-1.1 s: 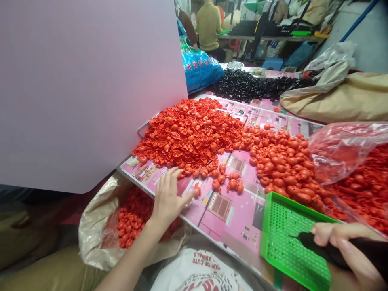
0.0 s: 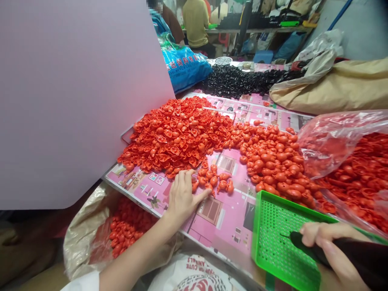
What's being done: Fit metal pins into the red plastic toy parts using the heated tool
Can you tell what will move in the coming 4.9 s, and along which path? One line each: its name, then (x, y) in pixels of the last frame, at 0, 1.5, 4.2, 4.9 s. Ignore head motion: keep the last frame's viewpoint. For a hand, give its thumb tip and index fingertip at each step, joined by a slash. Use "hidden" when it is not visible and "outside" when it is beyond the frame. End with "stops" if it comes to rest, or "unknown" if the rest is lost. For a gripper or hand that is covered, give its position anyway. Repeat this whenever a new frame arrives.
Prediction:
small bunch of red plastic toy parts: (213, 179) (238, 185) hidden hidden
left hand: (208, 188)/(195, 172) (248, 209)/(257, 189) (269, 125)/(268, 117) (266, 135)/(261, 139)

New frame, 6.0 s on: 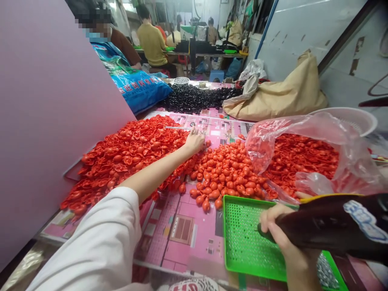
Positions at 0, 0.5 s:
black electric pin tool: (330, 226) (346, 223)
left hand: (211, 143)/(209, 137) (215, 205)/(218, 213)

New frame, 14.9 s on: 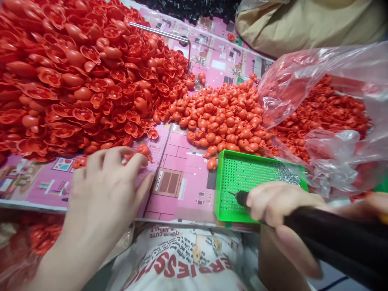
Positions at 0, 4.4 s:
black electric pin tool: (324, 236) (318, 222)
left hand: (153, 170)/(146, 164) (206, 146)/(201, 142)
right hand: (284, 231)/(283, 234) (253, 204)/(257, 206)

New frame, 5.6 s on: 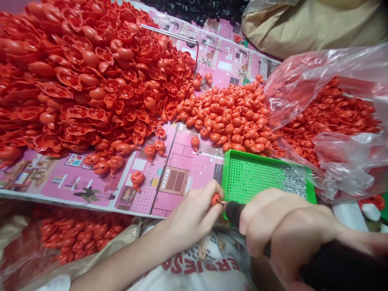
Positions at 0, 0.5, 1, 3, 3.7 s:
black electric pin tool: (327, 259) (343, 246) (357, 234) hidden (342, 206)
red plastic toy part: (195, 142) (195, 142) hidden (214, 202) hidden
left hand: (219, 204)/(222, 205) (225, 193)/(217, 197) (172, 154)/(180, 148) (221, 208)/(221, 206) (187, 144)/(172, 131)

